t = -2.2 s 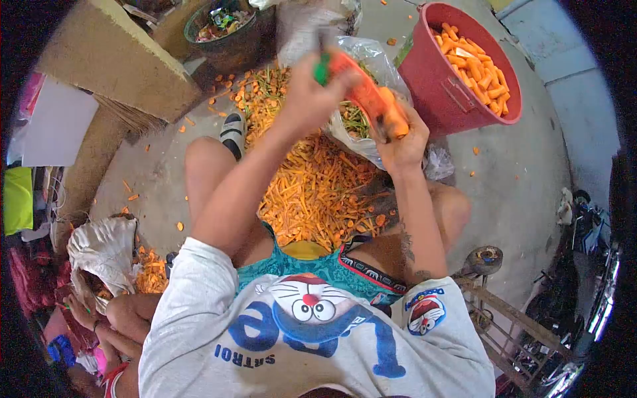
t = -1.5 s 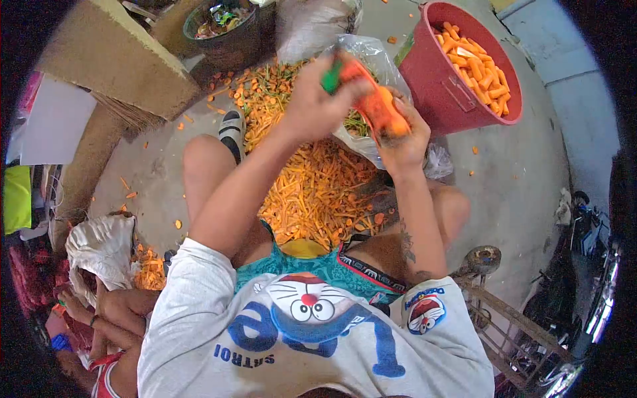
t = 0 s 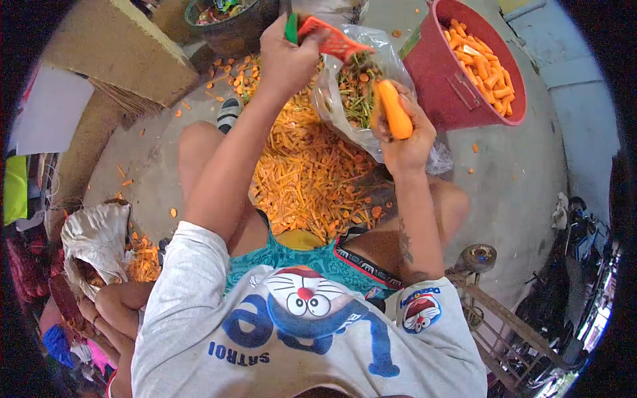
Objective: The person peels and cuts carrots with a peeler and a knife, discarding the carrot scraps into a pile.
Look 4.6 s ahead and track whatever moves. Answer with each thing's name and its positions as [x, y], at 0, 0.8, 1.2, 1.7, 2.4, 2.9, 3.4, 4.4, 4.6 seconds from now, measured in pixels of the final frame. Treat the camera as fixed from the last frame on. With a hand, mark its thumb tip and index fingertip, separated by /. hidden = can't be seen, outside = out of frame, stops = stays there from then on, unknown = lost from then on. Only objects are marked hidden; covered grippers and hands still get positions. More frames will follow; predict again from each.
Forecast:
orange-red plastic peeler: [332, 40] [333, 123] [318, 130] [302, 112] [280, 104] [311, 106] [342, 111] [339, 143] [342, 144]
green-handled knife: [292, 19] [356, 83] [344, 79] [322, 62] [302, 51] [354, 70] [351, 69] [366, 105] [360, 103]
carrot: [394, 109] [407, 96] [410, 106] hidden hidden hidden hidden hidden hidden
thick carrot: hidden hidden hidden hidden hidden [397, 78] [408, 96] [390, 96] [389, 96]
left hand: [332, 38]/[326, 34] [335, 96]/[333, 81] [332, 96]/[325, 93] [305, 80]/[297, 71] [281, 72]/[278, 64] [332, 87]/[327, 72] [341, 85]/[337, 71] [343, 111]/[339, 104] [349, 115]/[345, 108]
right hand: [408, 99]/[389, 83] [420, 90]/[400, 86] [422, 96]/[403, 93] [372, 79]/[366, 79] [370, 85]/[372, 90] [411, 81]/[402, 76] [427, 93]/[408, 79] [407, 91]/[394, 81] [405, 90]/[388, 80]

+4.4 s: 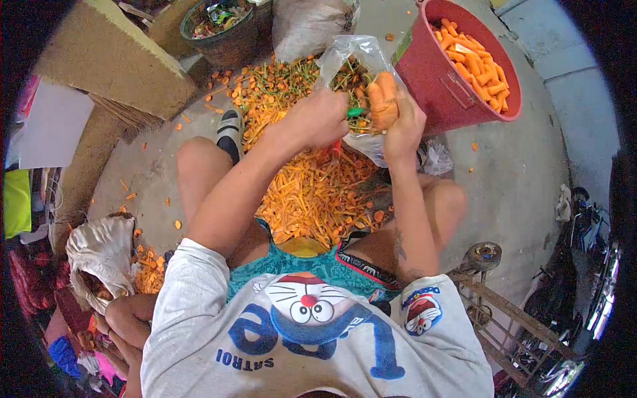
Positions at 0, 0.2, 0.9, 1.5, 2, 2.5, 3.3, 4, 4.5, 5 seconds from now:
orange-red plastic peeler: [335, 150] [339, 151] [326, 60] [307, 50] [356, 101] [313, 56] [366, 106] [368, 113] [325, 69] [321, 64]
green-handled knife: [360, 111] [354, 110] [281, 38] [262, 34] [315, 66] [267, 40] [327, 86] [318, 93] [274, 47] [269, 45]
thick carrot: [383, 100] [382, 101] [376, 109] [371, 113] [379, 122] [372, 112] [384, 108] [382, 110] [376, 117] [376, 109]
left hand: [338, 119]/[334, 112] [344, 122]/[340, 115] [319, 46]/[315, 46] [305, 42]/[300, 43] [350, 81]/[345, 75] [302, 44]/[297, 43] [356, 91]/[351, 86] [348, 78]/[342, 77] [323, 61]/[316, 56] [309, 48]/[304, 48]
right hand: [399, 95]/[387, 85] [398, 94]/[380, 86] [388, 94]/[368, 88] [384, 104]/[358, 100] [385, 99]/[364, 93] [384, 100]/[358, 97] [391, 91]/[365, 89] [396, 93]/[372, 89] [392, 103]/[367, 98] [392, 102]/[361, 95]

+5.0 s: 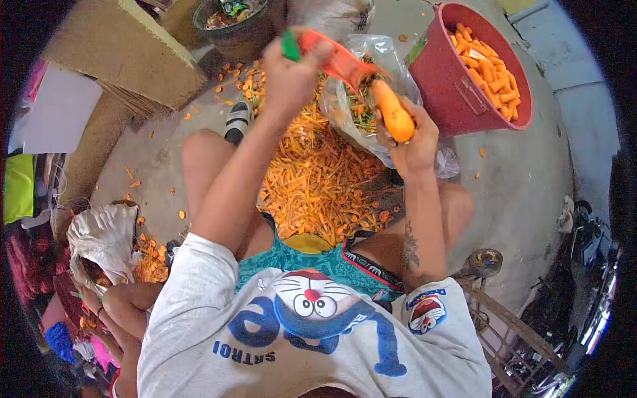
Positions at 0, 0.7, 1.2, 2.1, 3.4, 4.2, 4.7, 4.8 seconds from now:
orange-red plastic peeler: [340, 62] [376, 104] [325, 42] [352, 145] [283, 101] [315, 75] [340, 58] [355, 70]
green-handled knife: [289, 39] [330, 62] [276, 27] [376, 105] [295, 51] [353, 70] [295, 28] [308, 35]
curved carrot with stem: hidden hidden hidden hidden hidden [376, 75] [400, 92] [395, 96]
left hand: [330, 44]/[324, 44] [358, 67]/[353, 62] [313, 29]/[307, 30] [351, 114]/[348, 99] [280, 65]/[277, 56] [335, 88]/[331, 67] [333, 41]/[329, 46] [345, 50]/[341, 55]
right hand: [409, 104]/[378, 95] [403, 106]/[382, 95] [408, 105]/[383, 98] [414, 101]/[388, 100] [367, 97]/[374, 100] [394, 72]/[383, 66] [414, 86]/[391, 76] [408, 87]/[386, 76]

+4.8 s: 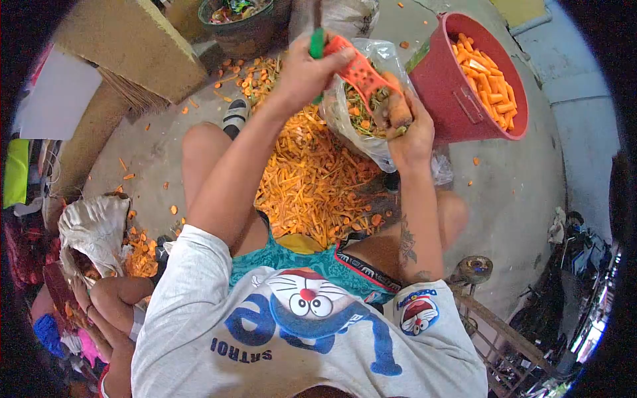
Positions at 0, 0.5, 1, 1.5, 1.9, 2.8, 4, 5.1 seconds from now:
orange-red plastic peeler: [360, 73] [375, 95] [317, 34] [351, 70] [362, 89] [345, 72] [318, 46] [325, 52]
green-handled knife: [317, 35] [329, 58] [261, 22] [301, 47] [310, 60] [293, 38] [260, 29] [268, 35]
curved carrot with stem: [397, 100] [392, 109] [385, 108] [389, 104] [391, 111] [388, 123] [384, 113] [387, 108]
left hand: [353, 53]/[347, 57] [369, 78]/[360, 72] [313, 26]/[307, 23] [343, 55]/[335, 50] [353, 67]/[346, 58] [336, 52]/[327, 49] [302, 30]/[296, 32] [313, 34]/[303, 33]
right hand: [410, 93]/[389, 81] [407, 94]/[386, 80] [403, 97]/[379, 85] [399, 96]/[375, 82] [401, 97]/[381, 87] [395, 104]/[373, 91] [398, 104]/[371, 95] [395, 103]/[370, 97]

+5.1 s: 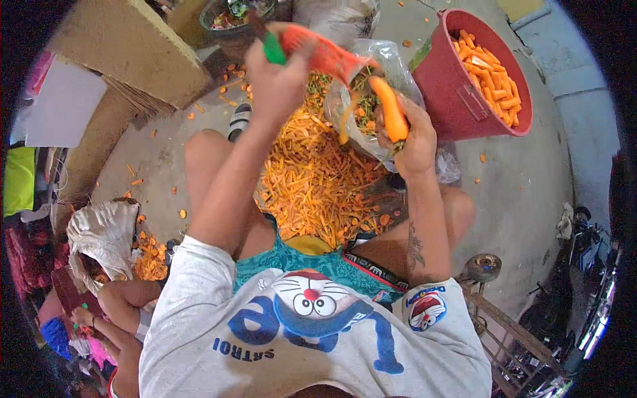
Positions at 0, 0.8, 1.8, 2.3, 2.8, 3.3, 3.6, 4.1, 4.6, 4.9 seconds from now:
orange-red plastic peeler: [326, 56] [334, 139] [338, 140] [324, 127] [307, 64] [293, 56] [318, 42] [338, 99] [347, 48] [364, 62]
green-handled knife: [270, 41] [341, 93] [361, 93] [342, 77] [313, 41] [293, 30] [287, 12] [356, 56] [311, 17] [329, 22]
curved carrot with stem: [390, 108] [404, 104] [381, 97] [458, 68] hidden hidden hidden hidden hidden hidden
slender carrot: hidden hidden hidden hidden hidden hidden [398, 71] [411, 76] [410, 87] [393, 104]
left hand: [314, 39]/[304, 38] [340, 107]/[336, 98] [343, 105]/[336, 96] [328, 94]/[320, 83] [306, 49]/[300, 40] [289, 42]/[281, 36] [312, 28]/[301, 25] [342, 72]/[339, 53] [340, 34]/[336, 37] [362, 47]/[356, 40]
right hand: [398, 104]/[373, 98] [403, 101]/[397, 99] [384, 104]/[386, 93] [469, 87]/[460, 71] [382, 114]/[381, 104] [382, 109]/[382, 103] [402, 68]/[388, 72] [424, 77]/[411, 69] [420, 77]/[402, 70] [401, 83]/[378, 74]

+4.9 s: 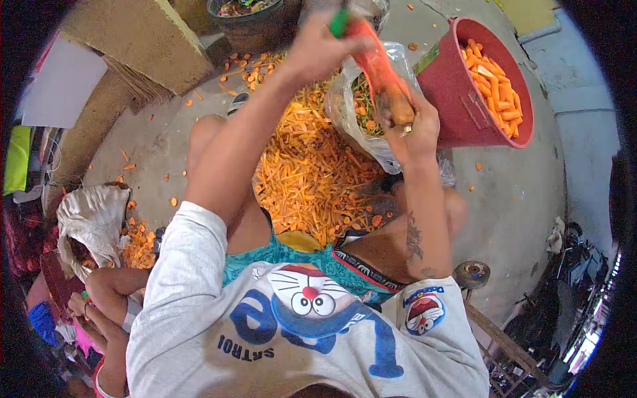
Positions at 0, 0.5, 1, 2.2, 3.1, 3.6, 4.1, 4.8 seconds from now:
orange-red plastic peeler: [373, 60] [341, 26] [382, 73] [338, 24] [372, 60] [328, 117] [355, 113] [323, 94]
green-handled knife: [341, 16] [293, 1] [339, 22] [286, 4] [327, 22] [356, 77] [377, 68] [341, 48]
slender carrot: [399, 104] [395, 93] [402, 107] [397, 98] [404, 110] [396, 101] [396, 75] hidden
left hand: [373, 45]/[367, 37] [335, 13]/[330, 12] [367, 39]/[363, 35] [331, 9]/[326, 6] [367, 46]/[362, 40] [343, 91]/[339, 82] [354, 72]/[353, 56] [328, 62]/[323, 54]
right hand: [409, 85]/[386, 73] [408, 85]/[382, 79] [411, 76]/[391, 67] [410, 92]/[384, 82] [414, 95]/[392, 84] [397, 92]/[392, 96] [404, 86]/[405, 74] [400, 75]/[391, 74]

